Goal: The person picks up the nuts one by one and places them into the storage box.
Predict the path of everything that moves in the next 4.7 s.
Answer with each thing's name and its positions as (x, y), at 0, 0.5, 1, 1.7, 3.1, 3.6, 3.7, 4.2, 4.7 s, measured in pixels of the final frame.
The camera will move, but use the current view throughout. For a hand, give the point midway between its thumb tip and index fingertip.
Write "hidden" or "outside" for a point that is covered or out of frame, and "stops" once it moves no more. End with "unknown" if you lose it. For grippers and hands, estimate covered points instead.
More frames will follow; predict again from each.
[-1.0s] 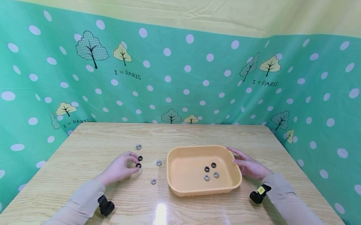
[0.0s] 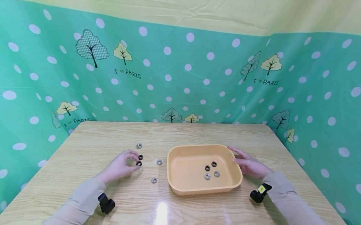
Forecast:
black hex nut: (139, 164) (139, 161) (139, 162) (145, 160) (161, 156) (169, 152) (170, 152) (179, 150) (188, 144)
left hand: (136, 167) (136, 164) (136, 165) (142, 163) (158, 158) (166, 155) (168, 155) (177, 152) (185, 147)

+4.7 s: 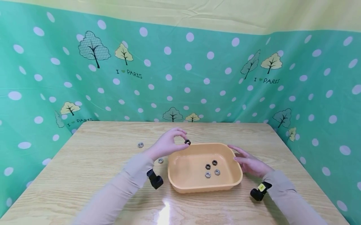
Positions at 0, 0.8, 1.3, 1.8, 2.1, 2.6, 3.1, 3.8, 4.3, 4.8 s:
black hex nut: (188, 142) (199, 136) (203, 135) (206, 140) (206, 141) (207, 146) (208, 147) (207, 161) (204, 163) (201, 165)
left hand: (185, 145) (197, 138) (202, 138) (205, 142) (205, 143) (205, 147) (207, 150) (205, 164) (202, 167) (199, 168)

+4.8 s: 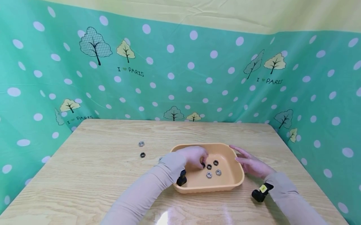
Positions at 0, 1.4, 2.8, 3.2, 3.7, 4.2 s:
left hand: (201, 168) (200, 168) (204, 161) (200, 156) (188, 154) (174, 157)

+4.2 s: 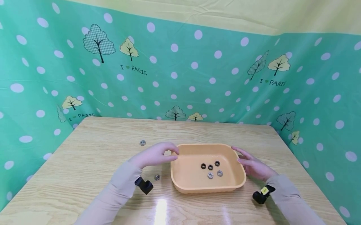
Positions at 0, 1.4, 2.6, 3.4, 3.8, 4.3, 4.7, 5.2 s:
left hand: (176, 157) (152, 162) (156, 175) (155, 179) stops

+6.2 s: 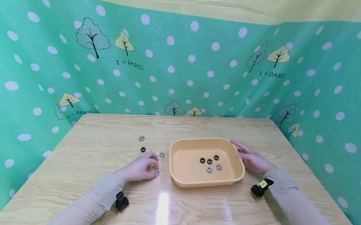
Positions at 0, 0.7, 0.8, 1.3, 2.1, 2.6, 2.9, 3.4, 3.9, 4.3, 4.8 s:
silver hex nut: (157, 172) (159, 171) (158, 169) (158, 165) (160, 161) (165, 157) (168, 155) (177, 148) (192, 144) (199, 143) (202, 139)
left hand: (154, 176) (155, 175) (155, 174) (154, 169) (157, 164) (161, 161) (164, 159) (174, 151) (189, 147) (196, 146) (200, 142)

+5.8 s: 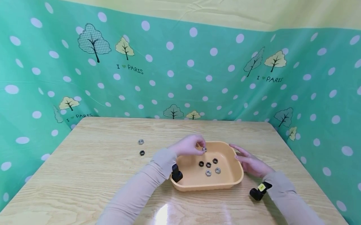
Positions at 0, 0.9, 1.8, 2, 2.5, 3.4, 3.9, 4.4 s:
silver hex nut: (204, 149) (198, 159) (194, 162) stops
left hand: (203, 152) (195, 162) (191, 164) (191, 164) (191, 165) (194, 165) (198, 159) (196, 155)

